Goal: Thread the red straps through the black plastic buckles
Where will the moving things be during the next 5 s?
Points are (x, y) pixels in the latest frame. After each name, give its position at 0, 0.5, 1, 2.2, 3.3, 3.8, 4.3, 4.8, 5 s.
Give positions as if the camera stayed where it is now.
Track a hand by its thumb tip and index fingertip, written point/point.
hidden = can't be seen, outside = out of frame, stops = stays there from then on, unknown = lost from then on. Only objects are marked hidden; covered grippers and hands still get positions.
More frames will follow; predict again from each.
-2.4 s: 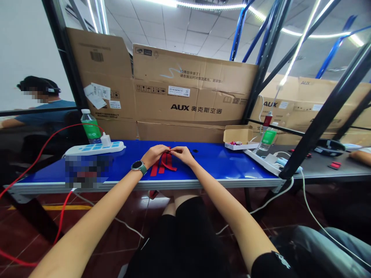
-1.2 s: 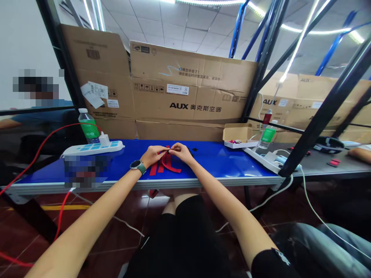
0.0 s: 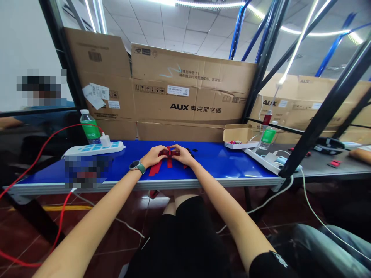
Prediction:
red strap with black buckle: (169, 153) (165, 154) (164, 154) (168, 160) (166, 159) (162, 156) (163, 155) stops
left hand: (167, 156)/(168, 152) (165, 153)/(164, 157) (164, 152)/(159, 158) (165, 156)/(166, 156) (169, 161)/(171, 159) (167, 158)/(167, 158) (167, 156)/(168, 157) (166, 154)/(167, 156) (165, 153)/(165, 155)
right hand: (173, 157)/(169, 148) (168, 158)/(165, 150) (169, 156)/(167, 150) (182, 152)/(181, 152) (192, 158)/(184, 155) (185, 158)/(178, 156) (181, 159)/(177, 155) (173, 153)/(172, 151) (169, 154)/(169, 151)

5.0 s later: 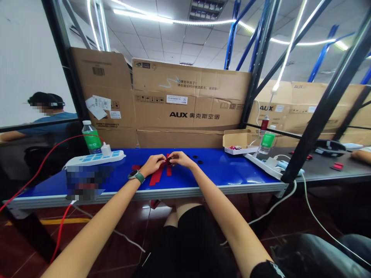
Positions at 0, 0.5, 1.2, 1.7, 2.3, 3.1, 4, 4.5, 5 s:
left hand: (165, 161)/(165, 163) (166, 162)/(165, 164) (168, 161)/(166, 161) (168, 167)/(169, 155) (166, 159)/(167, 157) (166, 159)/(168, 160) (163, 160)/(164, 159) (164, 159)/(166, 159) (169, 164)/(167, 158)
right hand: (169, 162)/(169, 159) (167, 163)/(171, 158) (168, 162)/(170, 160) (176, 160)/(177, 157) (172, 156)/(169, 156) (169, 160)/(169, 162) (167, 158)/(166, 161) (166, 161)/(168, 158) (168, 161)/(170, 155)

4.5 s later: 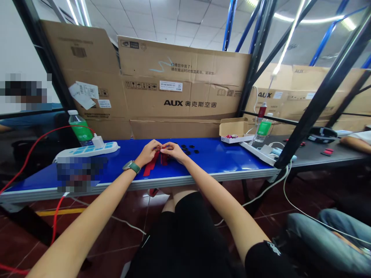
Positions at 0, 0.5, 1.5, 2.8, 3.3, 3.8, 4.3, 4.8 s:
left hand: (159, 149)/(162, 149) (165, 154)/(163, 148) (163, 153)/(162, 147) (161, 147)/(161, 144) (160, 147)/(159, 146) (162, 150)/(162, 148) (163, 150)/(161, 150) (158, 145)/(162, 145)
right hand: (161, 150)/(163, 148) (163, 150)/(165, 144) (162, 150)/(166, 145) (164, 146)/(163, 145) (163, 146)/(162, 145) (163, 148)/(163, 149) (164, 150)/(164, 152) (167, 145)/(166, 146)

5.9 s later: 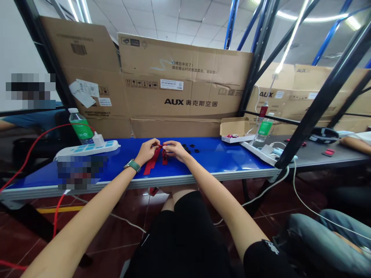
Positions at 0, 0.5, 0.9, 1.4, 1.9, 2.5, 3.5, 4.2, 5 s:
red strap with black buckle: (161, 149) (162, 148) (161, 148) (160, 147) (159, 150) (169, 147) (173, 146) stops
red webbing strap: (165, 158) (165, 158) (165, 158) (165, 158) (165, 158) (165, 163) (176, 158) (170, 161) (170, 161)
left hand: (158, 148)/(160, 147) (161, 148)/(162, 146) (161, 149)/(162, 149) (161, 150)/(163, 148) (163, 155)/(163, 150) (165, 157)/(167, 156) (172, 160)/(177, 160) (160, 148)/(163, 148) (160, 148)/(163, 149)
right hand: (162, 148)/(164, 145) (164, 147)/(164, 147) (164, 148)/(165, 149) (164, 147)/(163, 145) (167, 145)/(170, 146) (173, 148)/(174, 148) (185, 144)/(185, 144) (186, 144)/(186, 145) (186, 147)/(184, 145)

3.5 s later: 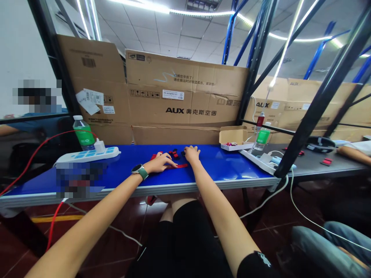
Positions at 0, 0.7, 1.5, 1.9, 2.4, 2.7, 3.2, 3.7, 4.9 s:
red webbing strap: (176, 166) (169, 169) (169, 169) (169, 169) (165, 170) (165, 169) (168, 159) (168, 154) (168, 154)
black plastic buckle: hidden hidden hidden (163, 151) (153, 149) (153, 149) (154, 150) (164, 151) (163, 155)
left hand: (172, 168)/(177, 168) (160, 156)/(163, 156) (160, 156)/(163, 157) (168, 156)/(166, 148) (160, 148)/(159, 146) (159, 148)/(158, 147) (161, 149)/(160, 150) (165, 150)/(164, 151) (170, 159)/(166, 155)
right hand: (185, 152)/(185, 152) (186, 152)/(186, 153) (185, 155)/(184, 153) (169, 151)/(168, 153) (164, 172)/(163, 168) (165, 170)/(164, 167) (169, 159)/(168, 158) (170, 152)/(170, 154) (173, 151)/(171, 151)

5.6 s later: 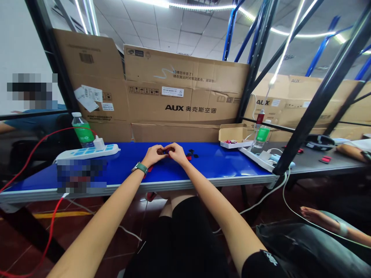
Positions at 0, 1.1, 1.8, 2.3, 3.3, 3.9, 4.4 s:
red webbing strap: (165, 151) (166, 153) (168, 152) (169, 151) (173, 151) stops
red webbing strap: (152, 163) (152, 163) (152, 163) (152, 163) (152, 163) (159, 157) (164, 154)
black plastic buckle: (162, 151) (163, 152) (167, 152) (168, 150) (174, 150) stops
left hand: (169, 156)/(165, 153) (169, 156)/(167, 151) (168, 154)/(168, 152) (163, 150)/(162, 146) (151, 153)/(152, 151) (172, 162)/(173, 159) (170, 158)/(171, 156)
right hand: (171, 152)/(165, 150) (169, 153)/(171, 150) (168, 154)/(168, 149) (165, 154)/(165, 149) (182, 150)/(181, 147) (191, 150)/(190, 149) (184, 147)/(182, 146)

